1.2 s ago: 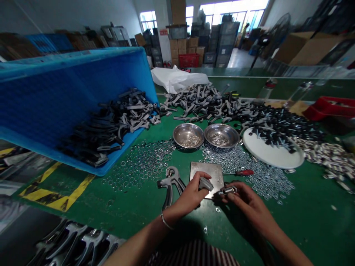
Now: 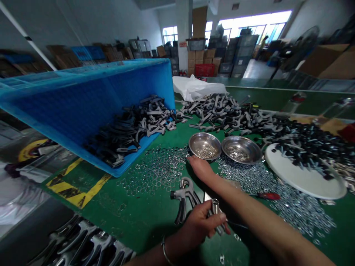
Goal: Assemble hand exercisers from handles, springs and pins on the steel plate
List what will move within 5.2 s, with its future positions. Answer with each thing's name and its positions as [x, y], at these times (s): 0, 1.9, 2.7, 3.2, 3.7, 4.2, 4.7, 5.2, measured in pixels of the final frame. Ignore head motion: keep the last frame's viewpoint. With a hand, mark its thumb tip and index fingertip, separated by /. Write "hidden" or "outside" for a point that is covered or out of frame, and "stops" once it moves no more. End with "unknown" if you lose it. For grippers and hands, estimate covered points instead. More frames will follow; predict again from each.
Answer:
gray and black handle with T-shaped head: [214, 220] hidden hidden [224, 216] [215, 224] [217, 243] [219, 231] [249, 259]
steel coil spring: [215, 206] hidden hidden [219, 197] [209, 204] [212, 224] [212, 212] [241, 249]
adjusting screw with black knob: hidden hidden [240, 209] [233, 216] [227, 224] [224, 241] [226, 233] [249, 258]
right hand: [191, 163]/[190, 162] [282, 149]/[288, 147] [247, 221]/[248, 208] [240, 219]/[234, 227] [225, 252]/[225, 233] [230, 244]/outside [224, 256]/[226, 249] [262, 260]/outside

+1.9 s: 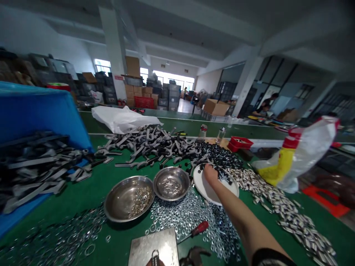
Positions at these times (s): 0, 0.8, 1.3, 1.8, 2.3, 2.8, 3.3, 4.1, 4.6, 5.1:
steel coil spring: hidden hidden outside outside outside outside outside [169, 253] stops
right hand: [202, 170]/[205, 167] outside outside outside outside outside outside unknown

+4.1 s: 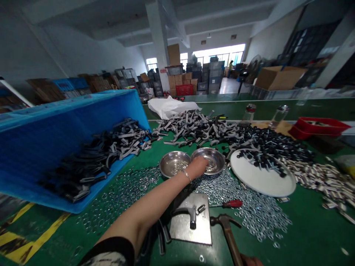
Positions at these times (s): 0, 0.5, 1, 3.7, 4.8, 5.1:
wooden-handled claw hammer: [228, 231] [228, 227] hidden [238, 227] stops
gray and black handle with T-shaped head: [186, 211] [186, 211] [190, 213] hidden outside outside
gray and black handle with hooked head: hidden hidden hidden [169, 198] [196, 260] [208, 252]
steel coil spring: [201, 209] [201, 209] [201, 209] hidden outside [217, 262]
left hand: [206, 169]/[207, 169] [203, 165]/[205, 163] [193, 204]/[191, 207] [161, 201]/[163, 197] outside/[191, 265] outside/[202, 261]

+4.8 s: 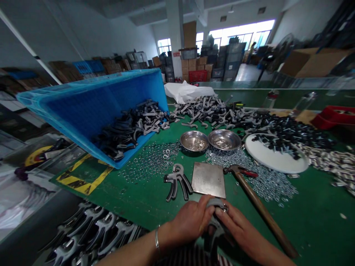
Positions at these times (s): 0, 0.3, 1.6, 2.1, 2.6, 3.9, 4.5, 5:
wooden-handled claw hammer: [252, 198] [252, 198] [252, 198] [252, 198] [252, 198] [243, 174] [226, 180] [258, 207]
gray and black handle with T-shaped head: [224, 230] [222, 226] hidden [215, 185] [212, 187] [213, 189] [214, 195] [204, 184]
gray and black handle with hooked head: [214, 205] [224, 201] [203, 172] [203, 180] [201, 181] hidden [198, 169] [215, 184]
steel coil spring: [224, 209] [230, 207] [209, 174] [211, 171] stops
adjusting screw with black knob: hidden hidden hidden [223, 178] [223, 180] [223, 182] [210, 175] [200, 169]
left hand: [212, 209]/[214, 200] [224, 206]/[223, 198] [224, 146]/[223, 143] [230, 146]/[229, 141] [231, 143]/[230, 141] [211, 172]/[210, 173] [216, 184]/[202, 164] [204, 171]/[201, 162]
right hand: [216, 210]/[209, 208] [221, 202]/[213, 197] [221, 139]/[222, 135] [225, 177]/[222, 180] [226, 174]/[224, 174] [241, 177]/[239, 172] [229, 179]/[231, 183] [258, 180]/[258, 178]

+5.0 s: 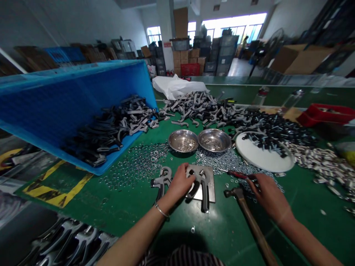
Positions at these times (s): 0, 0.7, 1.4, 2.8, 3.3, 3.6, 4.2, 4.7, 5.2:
red-handled screwdriver: [234, 174] [217, 171] [206, 174] hidden hidden [229, 171] stops
gray and black handle with T-shaped head: [194, 188] hidden hidden [188, 193] [188, 193] [187, 195] [195, 200] [194, 200] [194, 204]
gray and black handle with hooked head: [205, 187] [206, 193] [204, 196] [201, 196] [201, 196] [200, 198] [209, 201] stops
steel coil spring: [201, 174] [199, 176] stops
adjusting screw with black knob: [190, 172] hidden hidden [188, 185] stops
left hand: [193, 176]/[191, 166] [206, 188]/[200, 172] [197, 190]/[193, 181] unknown
right hand: [248, 183]/[247, 180] [220, 169]/[219, 168] [204, 172]/[207, 175] [187, 145]/[188, 142] [192, 142]/[190, 142] [204, 180]/[206, 184] [200, 186]/[199, 187] [202, 188]/[201, 187] [213, 197]/[199, 186]

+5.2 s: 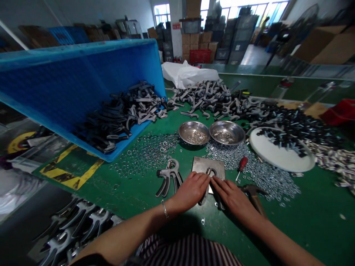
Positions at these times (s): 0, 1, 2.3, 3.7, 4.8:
wooden-handled claw hammer: [256, 202] hidden [235, 190] [237, 191] [242, 191]
gray and black handle with T-shaped head: [204, 197] [205, 193] stops
left hand: [207, 187]/[212, 179] [205, 185]/[210, 177] [200, 136]/[199, 134] [210, 169]/[209, 169] [210, 166]/[210, 167]
right hand: [224, 192]/[210, 180] [247, 196]/[237, 186] [241, 200]/[239, 205] [239, 198]/[236, 206] [244, 201]/[244, 210]

